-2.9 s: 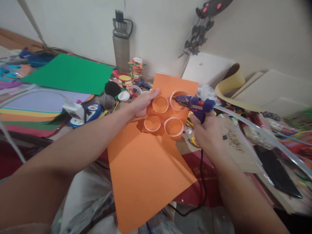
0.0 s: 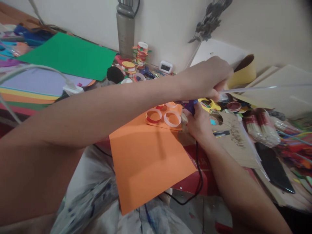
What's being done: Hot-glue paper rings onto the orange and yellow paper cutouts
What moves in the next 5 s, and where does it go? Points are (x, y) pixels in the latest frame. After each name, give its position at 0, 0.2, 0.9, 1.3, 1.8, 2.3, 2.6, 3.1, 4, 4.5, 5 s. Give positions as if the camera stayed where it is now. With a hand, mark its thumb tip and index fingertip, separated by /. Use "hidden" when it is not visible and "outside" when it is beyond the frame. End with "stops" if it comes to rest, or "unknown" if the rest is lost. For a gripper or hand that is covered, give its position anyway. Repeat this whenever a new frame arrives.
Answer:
orange paper cutout with four paper rings: (165, 114) (165, 114) (166, 110) (166, 107) (168, 105) (169, 104) (170, 103) (168, 97) (170, 94) stops
blue hot glue gun with long glue stick: (189, 105) (189, 107) (188, 102) (185, 102) (192, 98) (198, 97) (202, 96) (204, 98) stops
right hand: (185, 111)/(185, 106) (184, 111)/(185, 108) (182, 109)/(184, 106) (181, 110)/(181, 104) (186, 106)/(188, 101) (190, 106)/(193, 98) (194, 104)/(197, 99) (195, 104)/(198, 102) (196, 105)/(197, 103) (199, 106)/(201, 102) (198, 107)/(201, 106)

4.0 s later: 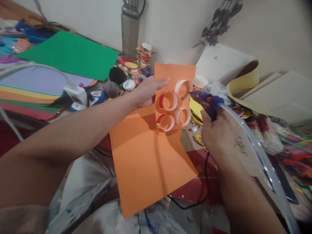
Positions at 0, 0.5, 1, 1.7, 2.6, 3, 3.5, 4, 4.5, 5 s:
orange paper cutout with four paper rings: (174, 98) (174, 97) (174, 96) (175, 92) (177, 92) (178, 94) (175, 91) (176, 100) (168, 101) (172, 100)
blue hot glue gun with long glue stick: (209, 103) (210, 102) (210, 103) (215, 103) (212, 104) (211, 103) (209, 104) (217, 100) (199, 105) (195, 108)
left hand: (170, 80)/(177, 76) (171, 80)/(176, 73) (171, 76)/(179, 68) (172, 74)/(174, 63) (172, 72)/(169, 57) (171, 72)/(170, 62) (168, 66)/(169, 62) (168, 76)/(170, 75) (162, 79)/(169, 81) (166, 78)/(171, 78)
right hand: (201, 110)/(201, 108) (203, 111)/(205, 107) (202, 112)/(204, 111) (205, 112)/(207, 106) (202, 113)/(204, 109) (200, 112)/(201, 105) (201, 112)/(199, 109) (204, 108)/(202, 104) (190, 112)/(190, 107) (189, 115)/(190, 113)

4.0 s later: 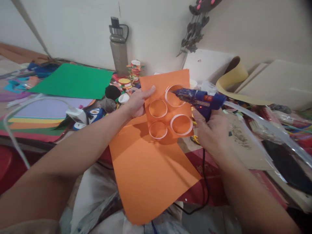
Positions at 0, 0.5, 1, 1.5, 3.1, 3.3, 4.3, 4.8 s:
orange paper cutout with four paper rings: (168, 106) (162, 108) (165, 106) (164, 104) (164, 104) (164, 104) (169, 95) (168, 94)
blue hot glue gun with long glue stick: (203, 100) (189, 108) (186, 111) (187, 112) (186, 112) (186, 112) (187, 113) (189, 112)
left hand: (156, 86)/(158, 85) (153, 89)/(159, 89) (155, 88)/(161, 86) (154, 87)/(159, 87) (158, 87)/(165, 90) (157, 87)/(164, 89) (157, 82)/(161, 80) (153, 82)/(160, 75)
right hand: (193, 110)/(191, 106) (181, 115)/(182, 110) (181, 118)/(183, 116) (182, 119)/(184, 119) (180, 120)/(185, 120) (179, 120)/(184, 119) (179, 120)/(187, 127) (182, 119)/(187, 120)

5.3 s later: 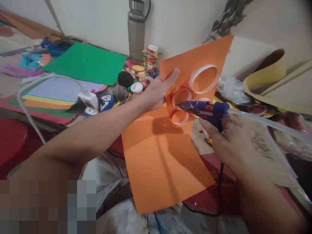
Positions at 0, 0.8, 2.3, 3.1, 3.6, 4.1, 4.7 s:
orange paper cutout with four paper rings: (192, 86) (187, 98) hidden (182, 97) (179, 87) (176, 86) (196, 87)
blue hot glue gun with long glue stick: (208, 111) (207, 108) (209, 107) (204, 108) (208, 108) (223, 105) (211, 107)
left hand: (177, 70)/(187, 62) (177, 80)/(187, 80) unknown
right hand: (200, 119)/(207, 127) (199, 115)/(200, 112) (200, 114)/(202, 112) (198, 115)/(199, 109) (199, 115)/(200, 114) (208, 113)/(210, 115) (203, 114)/(205, 111)

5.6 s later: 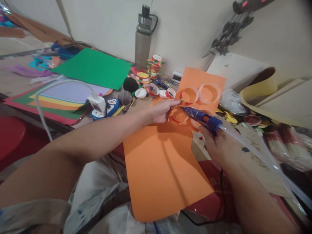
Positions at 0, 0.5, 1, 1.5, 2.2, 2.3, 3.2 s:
orange paper cutout with four paper rings: (197, 91) (196, 89) (197, 78) (197, 88) (190, 90) (190, 92) (189, 89)

